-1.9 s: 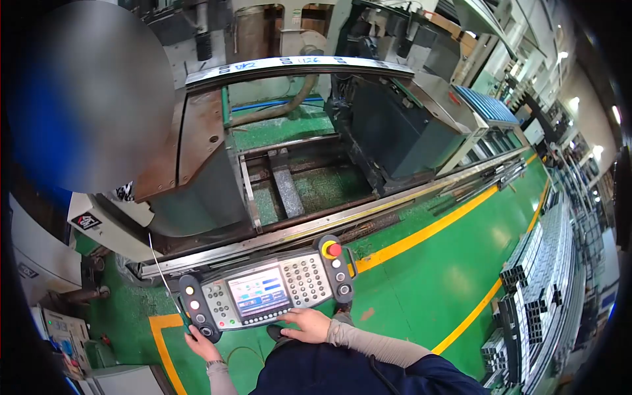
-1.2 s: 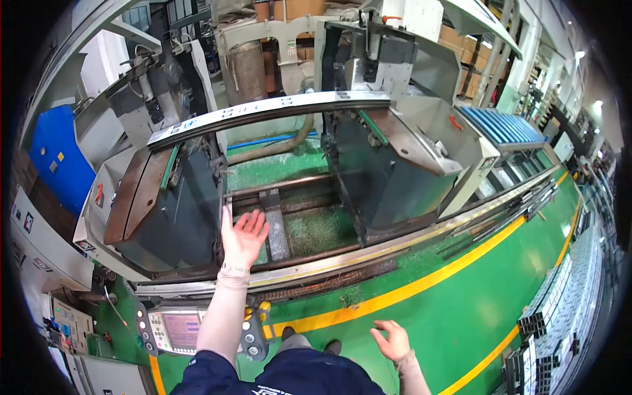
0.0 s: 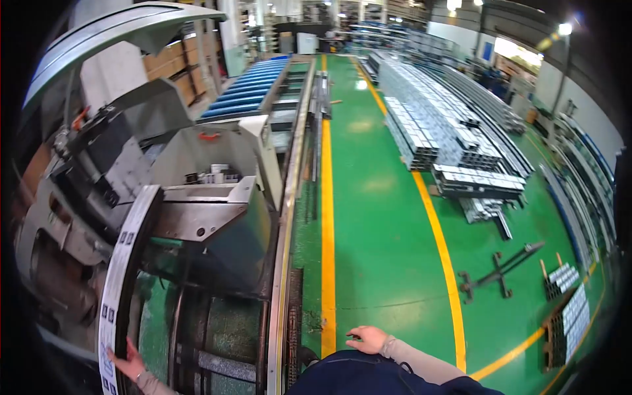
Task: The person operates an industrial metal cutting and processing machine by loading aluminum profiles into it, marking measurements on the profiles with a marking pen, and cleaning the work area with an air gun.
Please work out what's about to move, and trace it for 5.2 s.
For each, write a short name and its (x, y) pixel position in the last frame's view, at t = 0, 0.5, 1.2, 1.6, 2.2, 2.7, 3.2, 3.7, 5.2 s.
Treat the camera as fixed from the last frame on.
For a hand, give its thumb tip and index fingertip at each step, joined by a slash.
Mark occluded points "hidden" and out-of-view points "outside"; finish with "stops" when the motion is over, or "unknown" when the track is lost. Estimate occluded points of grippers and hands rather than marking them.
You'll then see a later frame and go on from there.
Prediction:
short white-wrapped aluminum profile marked VK2 1126: (113, 321) (231, 361) (457, 188) (528, 193) (579, 232) (590, 249) (600, 275) (593, 295) (579, 316)
left hand: (124, 343)/(110, 343) outside/(290, 386) (509, 196)/(501, 182) (549, 200)/(547, 195) (591, 234)/(591, 236) (597, 250)/(597, 251) (607, 276)/(607, 277) (596, 297)/(592, 301) (576, 319)/(574, 318)
right hand: (348, 343)/(348, 334) (424, 332)/(419, 325) (529, 279)/(529, 275) (546, 287)/(545, 289) (565, 334)/(560, 337) (580, 330)/(577, 330) (582, 337)/(580, 336) (583, 328)/(582, 328) (568, 334)/(567, 335)

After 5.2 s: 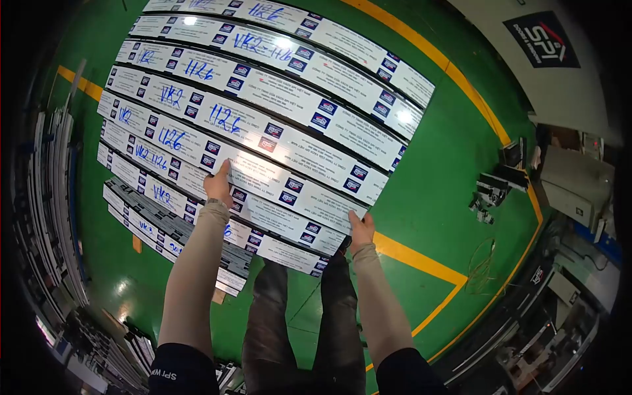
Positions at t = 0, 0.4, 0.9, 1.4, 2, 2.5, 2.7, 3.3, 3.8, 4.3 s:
left hand: (225, 161)/(224, 165) (228, 162)/(227, 168) (232, 164)/(225, 170) (285, 222)/(284, 218) (405, 377)/(406, 363) (201, 324)/(198, 314) (302, 332)/(295, 321) (465, 344)/(463, 340) (490, 354)/(489, 351) (462, 393)/(461, 391)
right hand: (351, 211)/(354, 209) (353, 212)/(355, 212) (355, 213)/(355, 211) (359, 218)/(361, 221) (365, 367)/(369, 349) (374, 360)/(372, 354) (387, 363)/(381, 353) (446, 390)/(444, 382) (439, 380)/(432, 377) (437, 389)/(436, 385)

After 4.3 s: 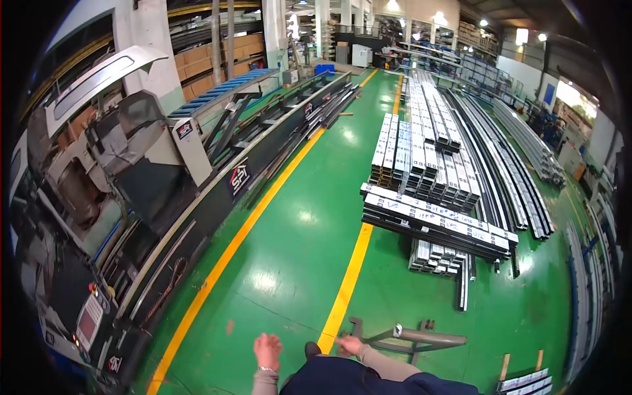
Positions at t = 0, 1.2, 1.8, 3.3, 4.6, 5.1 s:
long white-wrapped aluminum profile: hidden hidden hidden (398, 92) (372, 87) (363, 78)
left hand: (264, 334)/(266, 335) (321, 142)/(321, 144) (335, 116)/(335, 119) (384, 116)/(384, 122) (315, 99)/(321, 104) (314, 101)/(313, 105)
right hand: (334, 341)/(337, 347) (344, 198)/(347, 207) (383, 122)/(381, 129) (393, 119)/(387, 122) (365, 106)/(363, 112) (363, 84)/(359, 85)

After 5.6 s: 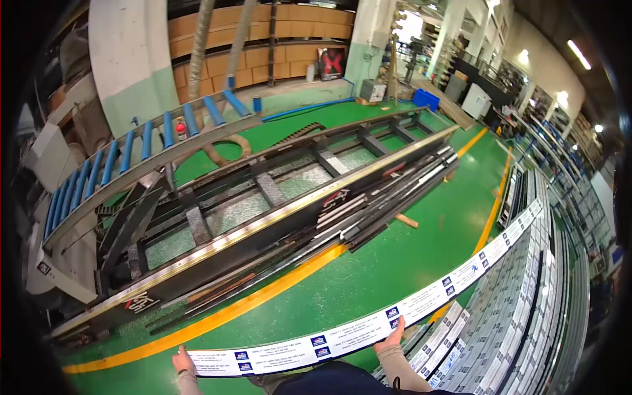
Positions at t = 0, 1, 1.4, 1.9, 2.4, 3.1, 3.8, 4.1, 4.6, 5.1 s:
long white-wrapped aluminum profile: (420, 304) (98, 272) (47, 266) hidden hidden hidden hidden hidden hidden hidden
right hand: (402, 317)/(388, 310) (82, 280)/(82, 267) (40, 269)/(42, 263) unknown

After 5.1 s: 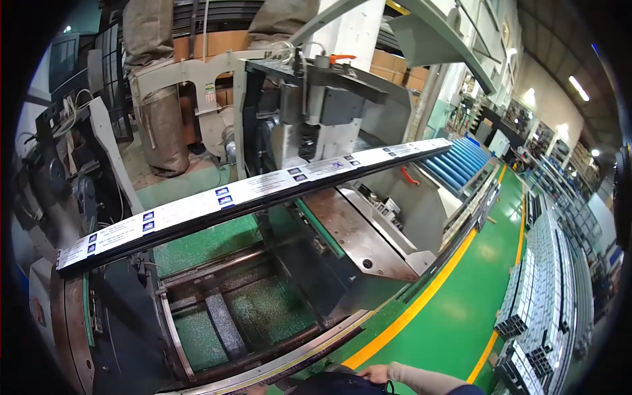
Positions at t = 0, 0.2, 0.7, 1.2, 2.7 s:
left hand: (260, 373)/(262, 378) (236, 363)/(238, 368) (317, 378)/(311, 379) (293, 368)/(289, 372) (202, 370)/(218, 377)
right hand: (362, 383)/(353, 380) (354, 376)/(346, 374) (365, 376)/(364, 374) (344, 383)/(341, 380) (198, 363)/(208, 361)

